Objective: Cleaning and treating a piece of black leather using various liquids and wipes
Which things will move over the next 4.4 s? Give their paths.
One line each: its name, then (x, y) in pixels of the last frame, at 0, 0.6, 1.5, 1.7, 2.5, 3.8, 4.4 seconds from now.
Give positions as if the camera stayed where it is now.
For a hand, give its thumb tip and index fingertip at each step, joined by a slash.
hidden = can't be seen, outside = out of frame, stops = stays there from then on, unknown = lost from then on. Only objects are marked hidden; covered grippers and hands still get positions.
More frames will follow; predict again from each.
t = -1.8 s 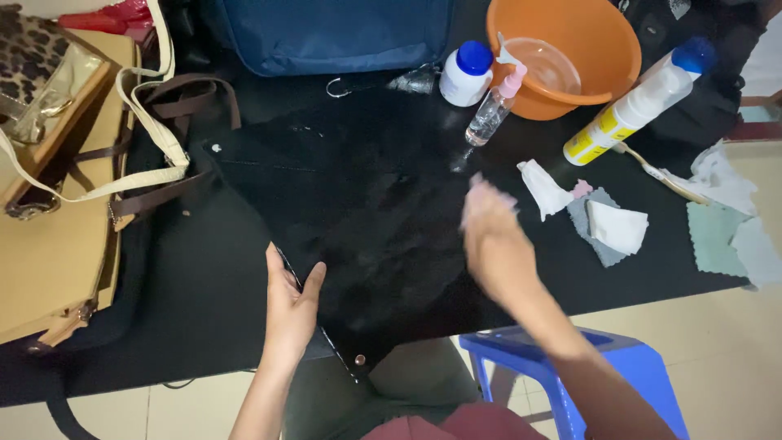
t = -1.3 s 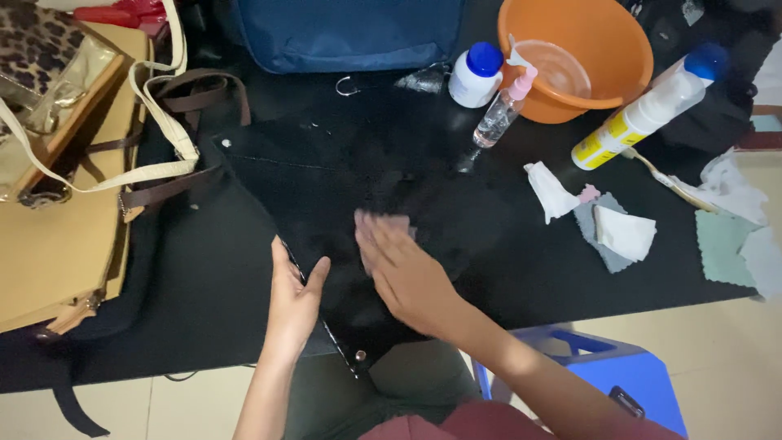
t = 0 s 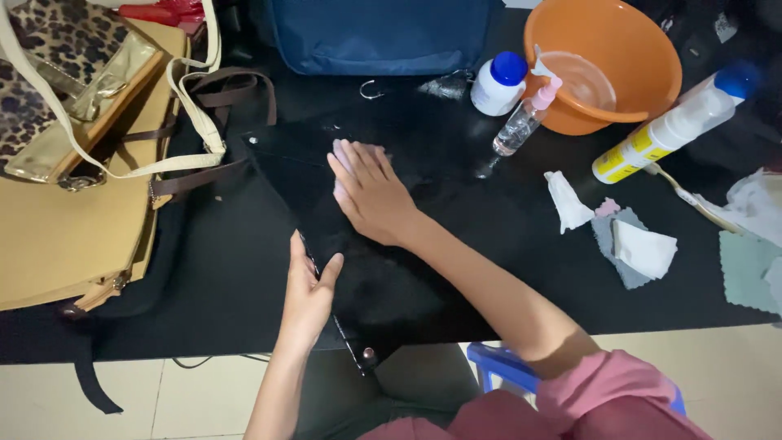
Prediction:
black leather bag with metal studs: (391, 251) (396, 219) (397, 218) (392, 216) (394, 216) (383, 222) (397, 217)
pink cloth: (354, 156) (516, 217) (511, 198) (439, 199) (364, 233) (410, 186) (506, 197)
left hand: (338, 252)/(311, 215) (342, 248)/(310, 214) (342, 247)/(305, 213) (332, 255)/(312, 217) (337, 273)/(320, 218) (317, 245)/(300, 236) (336, 250)/(317, 214)
right hand: (337, 195)/(327, 157) (483, 250)/(487, 209) (465, 217)/(497, 182) (387, 239)/(422, 194) (365, 287)/(347, 241) (395, 223)/(391, 194) (491, 228)/(487, 189)

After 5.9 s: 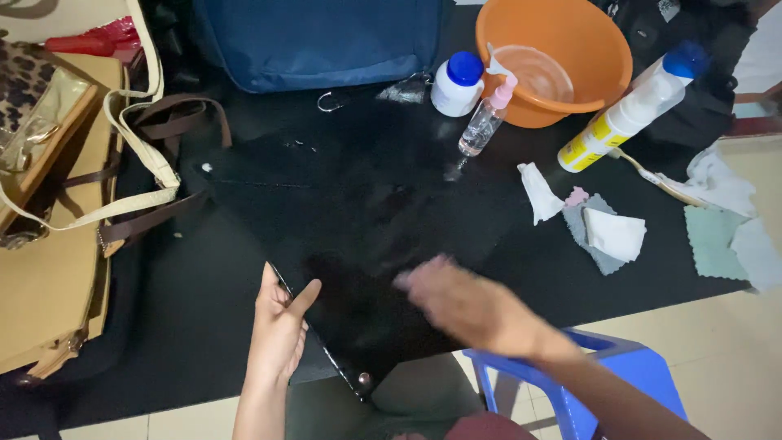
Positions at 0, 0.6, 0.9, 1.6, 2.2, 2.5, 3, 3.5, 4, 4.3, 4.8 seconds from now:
black leather bag with metal studs: (364, 230) (357, 221) (357, 224) (355, 224) (347, 223) (347, 222) (352, 227) stops
pink cloth: (425, 274) (356, 279) (433, 237) (423, 262) (521, 269) (750, 222) (655, 237) stops
white and yellow foam pump bottle: (610, 128) (610, 128) (610, 128) (610, 128) (610, 128) (610, 128) (610, 128) (636, 136) (595, 225) (587, 225) (609, 234)
clear plastic bottle cap: (661, 86) (661, 86) (661, 86) (661, 86) (661, 86) (661, 86) (661, 86) (717, 98) (613, 156) (581, 161) (543, 150)
left hand: (318, 279)/(300, 243) (318, 280)/(302, 244) (319, 281)/(300, 250) (317, 282)/(298, 281) (313, 284)/(290, 253) (314, 284)/(285, 247) (315, 285)/(291, 247) (303, 276)/(295, 249) (299, 276)/(292, 267) (298, 277)/(287, 287) (298, 279)/(288, 272)
right hand: (435, 319)/(411, 290) (336, 350)/(335, 285) (430, 281)/(418, 248) (418, 324)/(410, 292) (558, 277)/(543, 255) (772, 229)/outside (705, 138)/(740, 117) (665, 113)/(674, 107) (614, 153)/(593, 153) (601, 150)/(571, 169) (625, 180)/(597, 174)

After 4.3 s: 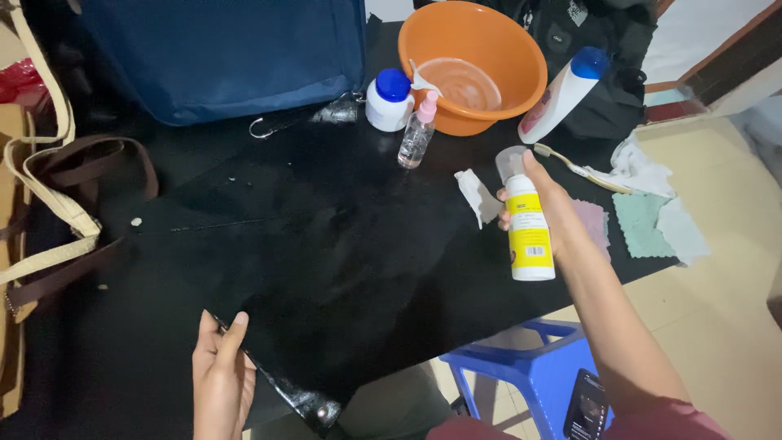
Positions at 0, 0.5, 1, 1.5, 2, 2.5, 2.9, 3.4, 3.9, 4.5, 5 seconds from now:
black leather bag with metal studs: (301, 254) (302, 254) (327, 300) (318, 305) (316, 302) (309, 247) (309, 249) (314, 262) stops
white and yellow foam pump bottle: (528, 224) (546, 231) (324, 286) (266, 269) (270, 270) (303, 308) (307, 312) (326, 343) (333, 336) (373, 376) (389, 321)
clear plastic bottle cap: (513, 164) (479, 156) stops
left hand: (241, 315)/(229, 327) (242, 317)/(231, 311) (255, 330)/(205, 291) (249, 333)/(193, 286) (251, 332)/(198, 286) (256, 326)/(220, 285) stops
right hand: (526, 154)/(505, 172) (549, 181)/(525, 177) (273, 297)/(243, 242) (220, 291)/(190, 255) (222, 292)/(186, 251) (257, 326)/(228, 291) (261, 332)/(233, 292) (296, 361)/(267, 329) (298, 362)/(268, 324) (334, 398)/(317, 365) (323, 340)/(308, 297)

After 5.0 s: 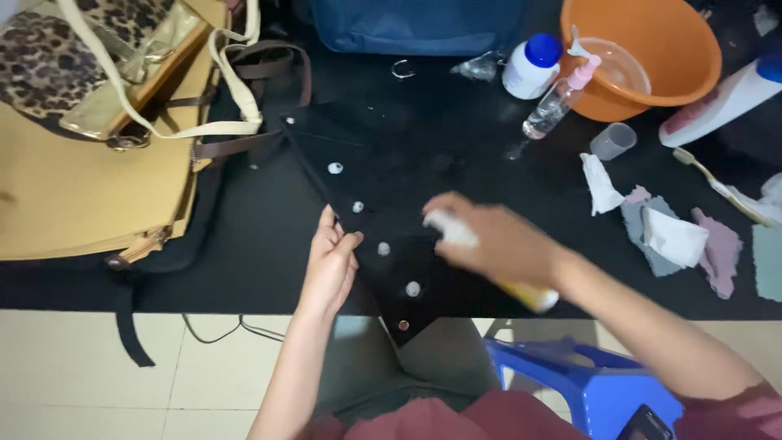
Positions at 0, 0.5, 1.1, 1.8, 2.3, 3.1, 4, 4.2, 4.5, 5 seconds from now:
black leather bag with metal studs: (424, 196) (416, 220) (417, 205) (425, 196) stops
white and yellow foam pump bottle: (491, 260) (443, 194) (468, 210) (504, 227) (541, 215) (526, 262) (536, 209) (536, 209) (535, 211) (581, 191)
right hand: (434, 252)/(425, 214) (415, 201)/(395, 173) (437, 222)/(422, 189) (438, 233)/(425, 209) (507, 205)/(521, 172) (492, 265)/(461, 221) (499, 206)/(477, 161) (499, 208)/(476, 163) (498, 210)/(477, 169) (542, 178)/(561, 114)

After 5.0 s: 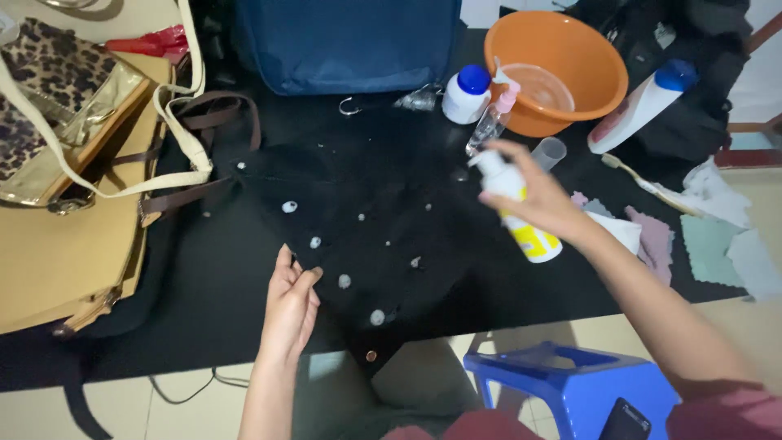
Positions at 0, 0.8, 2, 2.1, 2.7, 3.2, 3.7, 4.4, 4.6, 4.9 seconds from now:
black leather bag with metal studs: (381, 226) (374, 224) (367, 217) (367, 216) (368, 217) (379, 226) (377, 224) (383, 205) (380, 207) (377, 206)
white and yellow foam pump bottle: (516, 205) (529, 115) (522, 128) stops
crumpled white wipe: (540, 192) (540, 192) (540, 192) (540, 192) (524, 182) (493, 170) (279, 218) (288, 189) (260, 200) (264, 187)
left hand: (317, 281)/(298, 244) (315, 270)/(298, 240) (315, 270)/(303, 233) (315, 270)/(302, 243) (314, 270)/(301, 249) (314, 279)/(290, 246) (283, 257)/(279, 230) (272, 253)/(279, 233) stops
right hand: (481, 197)/(489, 138) (528, 101)/(584, 55) (618, 182)/(615, 168) (609, 202)/(615, 180) (531, 205)/(533, 171) (498, 172)/(493, 148) (282, 265)/(262, 228) (292, 226)/(271, 197) (272, 233)/(248, 210) (267, 226)/(247, 198)

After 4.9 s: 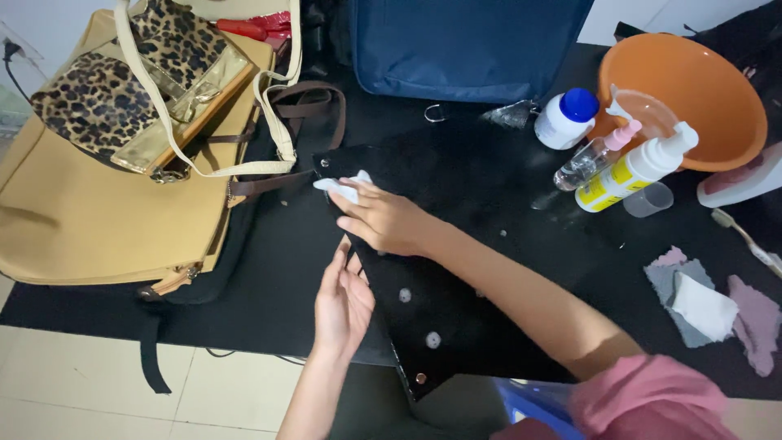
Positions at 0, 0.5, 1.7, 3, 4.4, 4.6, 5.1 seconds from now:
black leather bag with metal studs: (452, 225) (458, 229) (450, 238) (441, 266) (448, 255) (431, 251) (445, 252)
crumpled white wipe: (343, 187) (368, 201) (369, 233) (417, 203) (385, 264) (441, 224) (422, 343)
right hand: (340, 227)/(326, 195) (370, 237)/(349, 212) (382, 283)/(356, 242) (417, 240)/(402, 217) (388, 325)/(374, 277) (431, 270)/(427, 237) (441, 407)/(407, 350)

